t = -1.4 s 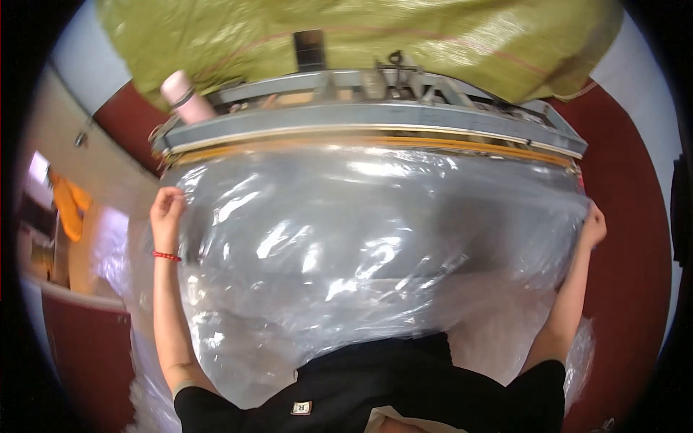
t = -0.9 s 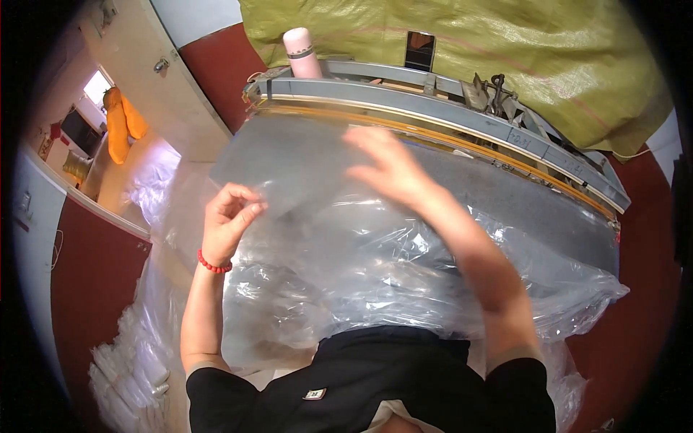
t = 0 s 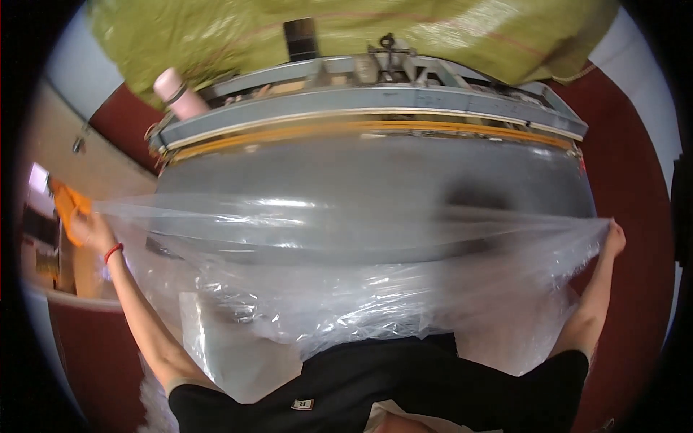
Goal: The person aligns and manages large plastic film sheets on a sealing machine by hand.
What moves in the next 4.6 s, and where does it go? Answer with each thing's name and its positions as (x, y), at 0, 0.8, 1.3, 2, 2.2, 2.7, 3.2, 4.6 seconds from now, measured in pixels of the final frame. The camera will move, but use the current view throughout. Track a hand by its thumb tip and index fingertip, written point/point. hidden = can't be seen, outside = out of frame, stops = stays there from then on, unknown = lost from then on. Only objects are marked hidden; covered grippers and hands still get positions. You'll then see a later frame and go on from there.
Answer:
large clear plastic film sheet: (352, 276) (417, 268) (455, 257) (454, 256) (460, 263) (384, 269) (363, 279) (399, 225)
left hand: (95, 217)/(89, 213) (375, 205)/(380, 200) (522, 288)/(524, 272) (525, 299)/(531, 292) (485, 312)/(500, 302) (230, 270)/(246, 258) (284, 323)/(284, 323) (207, 146)/(210, 154)
right hand: (612, 220)/(610, 223) (586, 197)/(588, 202) (584, 197)/(587, 200) (584, 198)/(587, 199) (587, 197)/(588, 201) (587, 195)/(590, 197) (587, 194)/(590, 197) (553, 143)/(553, 146)

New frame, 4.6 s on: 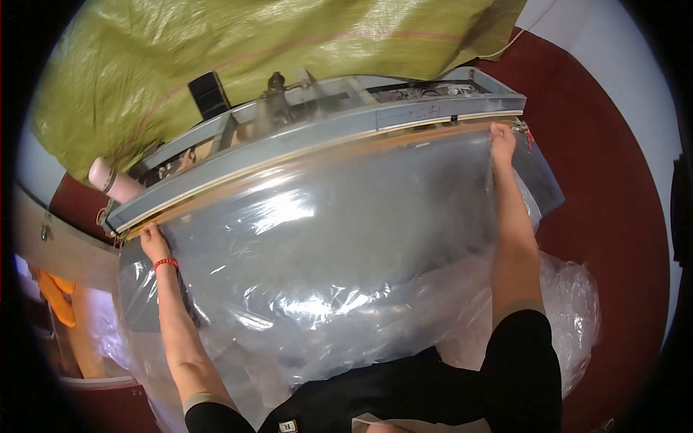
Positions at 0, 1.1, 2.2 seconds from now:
large clear plastic film sheet: (341, 260) (311, 315) (253, 325)
left hand: (151, 221)/(156, 227) (200, 254)/(207, 258) (314, 308)/(322, 296)
right hand: (493, 126)/(493, 129) (548, 145)/(557, 140) (338, 165)/(333, 167)

